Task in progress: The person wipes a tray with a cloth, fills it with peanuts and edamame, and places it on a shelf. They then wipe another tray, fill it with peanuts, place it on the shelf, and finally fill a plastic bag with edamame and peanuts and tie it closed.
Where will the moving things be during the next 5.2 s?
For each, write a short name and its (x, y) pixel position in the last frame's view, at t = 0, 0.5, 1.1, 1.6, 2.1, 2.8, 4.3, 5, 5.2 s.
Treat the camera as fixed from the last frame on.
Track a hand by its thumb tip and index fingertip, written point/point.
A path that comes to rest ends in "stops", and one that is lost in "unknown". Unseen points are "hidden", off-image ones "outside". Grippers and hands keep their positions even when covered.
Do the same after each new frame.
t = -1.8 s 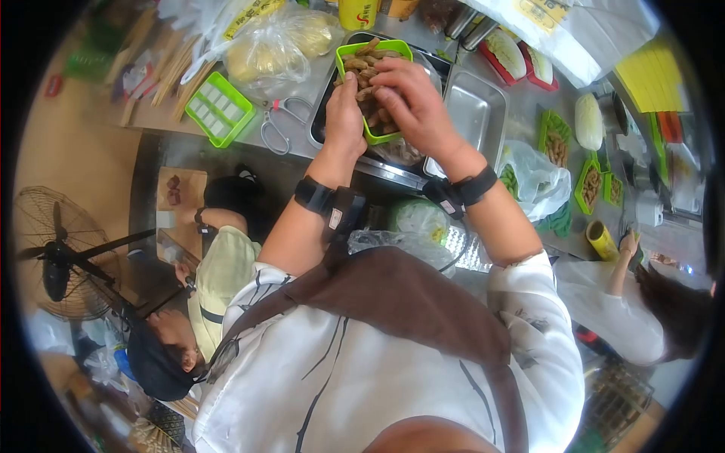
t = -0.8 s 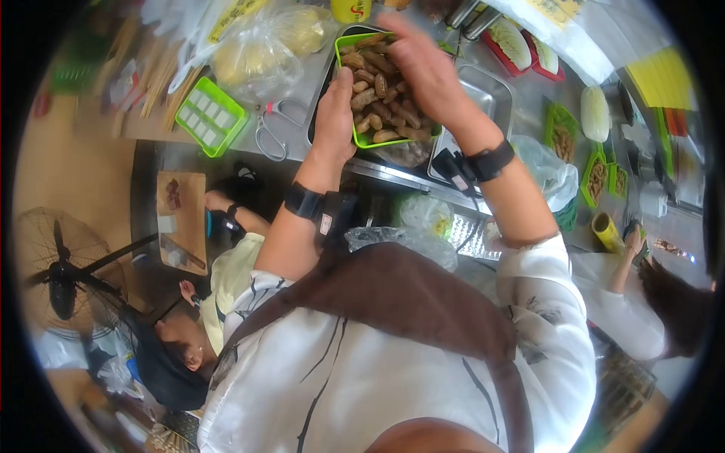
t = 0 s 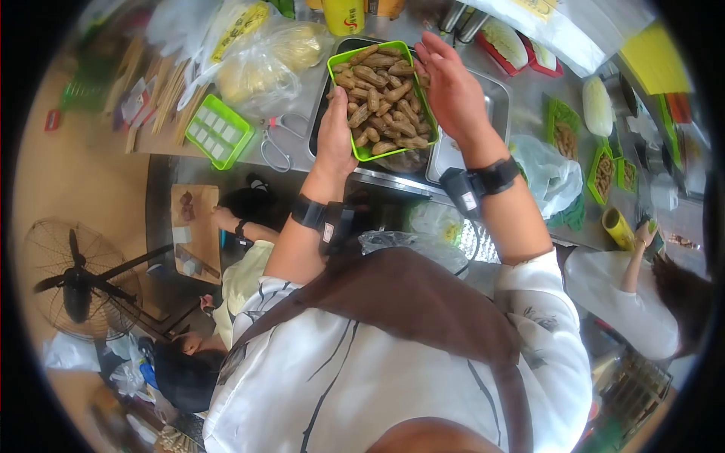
green tray of peanuts: (382, 101) (368, 107) (362, 121) (371, 116) (430, 119) (590, 214) hidden hidden hidden
left hand: (337, 88)/(365, 83) (319, 99)/(353, 92) (325, 109)/(345, 95) (320, 110)/(349, 98) (407, 99)/(415, 91) (593, 195)/(587, 194) unknown
right hand: (438, 53)/(423, 36) (434, 62)/(409, 37) (385, 86)/(371, 72) (445, 57)/(440, 47) (553, 145)/(523, 124) (595, 239)/(591, 228) unknown

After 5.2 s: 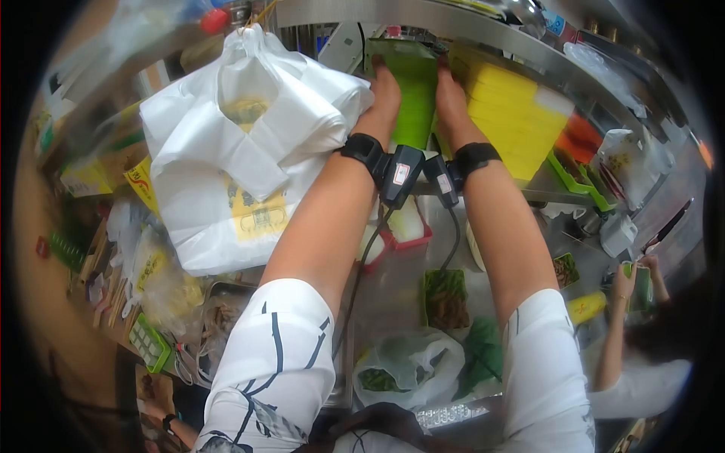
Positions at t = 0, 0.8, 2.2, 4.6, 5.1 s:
stack of green trays: (410, 75) (431, 76) (148, 435) hidden hidden
left hand: (372, 60)/(374, 76) (404, 67)/(387, 62) outside/(156, 442) (355, 95)/(362, 82) unknown
right hand: (438, 56)/(436, 66) (481, 71)/(463, 67) (164, 433)/(155, 416) (407, 97)/(412, 86) unknown

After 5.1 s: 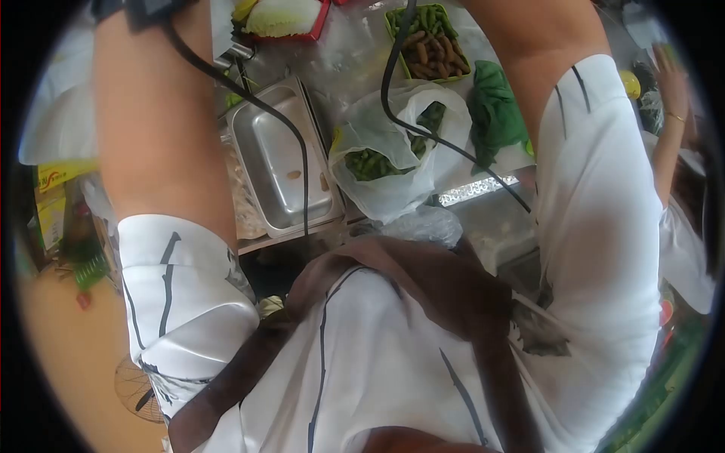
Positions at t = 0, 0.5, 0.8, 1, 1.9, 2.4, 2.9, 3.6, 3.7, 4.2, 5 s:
green tray of peanuts: (574, 138) (574, 138) (574, 138) (574, 138) (574, 138) (574, 138) (558, 131) (549, 130) stops
empty green tray: hidden outside (415, 26) (413, 25) (447, 50) (463, 56) (480, 90) (459, 108) (454, 108) (424, 115) (334, 116)
dark green cloth: (496, 108) (496, 108) (491, 104) (507, 103) (510, 102) (577, 144) (577, 144) (577, 144) (577, 144) (577, 144) (471, 111)

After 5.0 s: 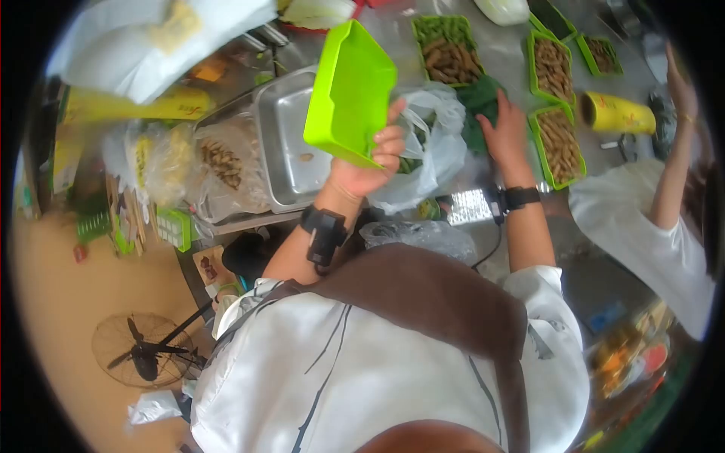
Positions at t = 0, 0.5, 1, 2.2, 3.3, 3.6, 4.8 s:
empty green tray: (351, 95) (388, 94) (413, 125) (353, 126) (346, 124) (332, 123) outside
dark green cloth: (481, 110) (505, 103) (435, 137) (505, 127) (491, 124) (480, 145) (480, 145)
left hand: (359, 110)/(402, 103) (400, 118)/(437, 123) (412, 153)/(433, 153) (361, 135)/(401, 145) (359, 138)/(397, 142) (351, 146)/(391, 148) outside
right hand: (485, 116)/(501, 92) (517, 113)/(522, 91) (412, 183)/(405, 154) (494, 133)/(507, 116) (473, 141)/(487, 117) (465, 133)/(482, 102) outside

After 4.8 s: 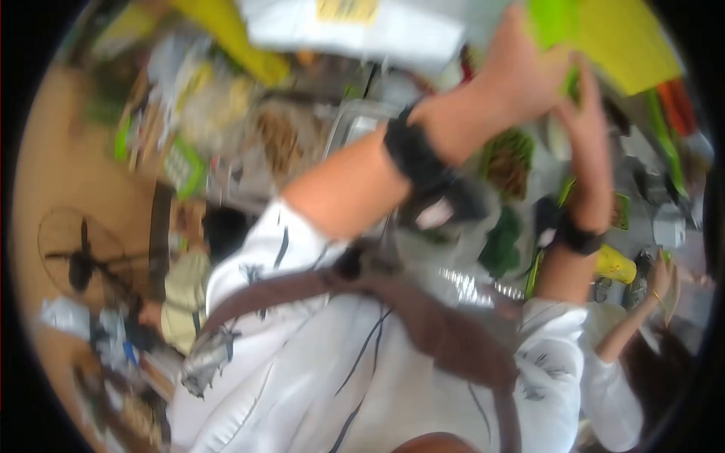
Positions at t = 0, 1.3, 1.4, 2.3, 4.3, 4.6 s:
left hand: (571, 60)/(553, 42) (276, 161)/(285, 152) (262, 172)/(270, 163) unknown
right hand: (543, 98)/(572, 60) outside outside unknown

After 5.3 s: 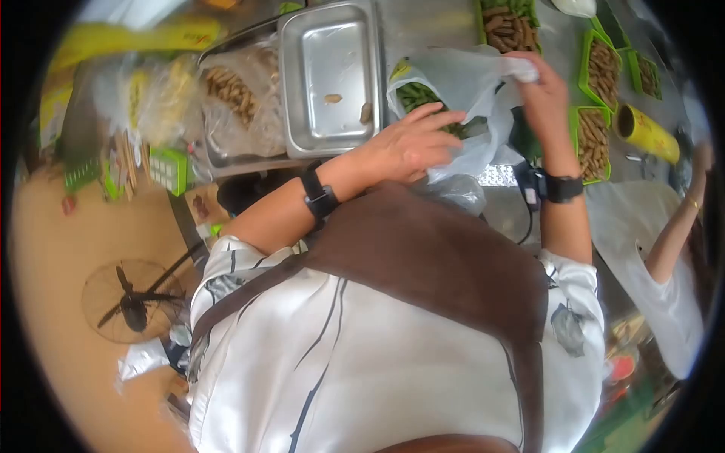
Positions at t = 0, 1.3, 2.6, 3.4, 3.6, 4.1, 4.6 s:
white plastic bag of edamame: (451, 111) (442, 125) (462, 127) (448, 127) (444, 126) (440, 125) (445, 130)
left hand: (423, 162)/(448, 157) (369, 70)/(373, 105) (367, 97)/(378, 105) (338, 91)/(354, 94) (333, 89)/(347, 91) (326, 96)/(342, 95) (340, 94)/(351, 96)
right hand: (513, 72)/(505, 60) (523, 148)/(523, 125) (513, 74)/(516, 71) (537, 30)/(539, 34) (529, 31)/(533, 22) (492, 38)/(489, 18) (493, 34)/(487, 27)

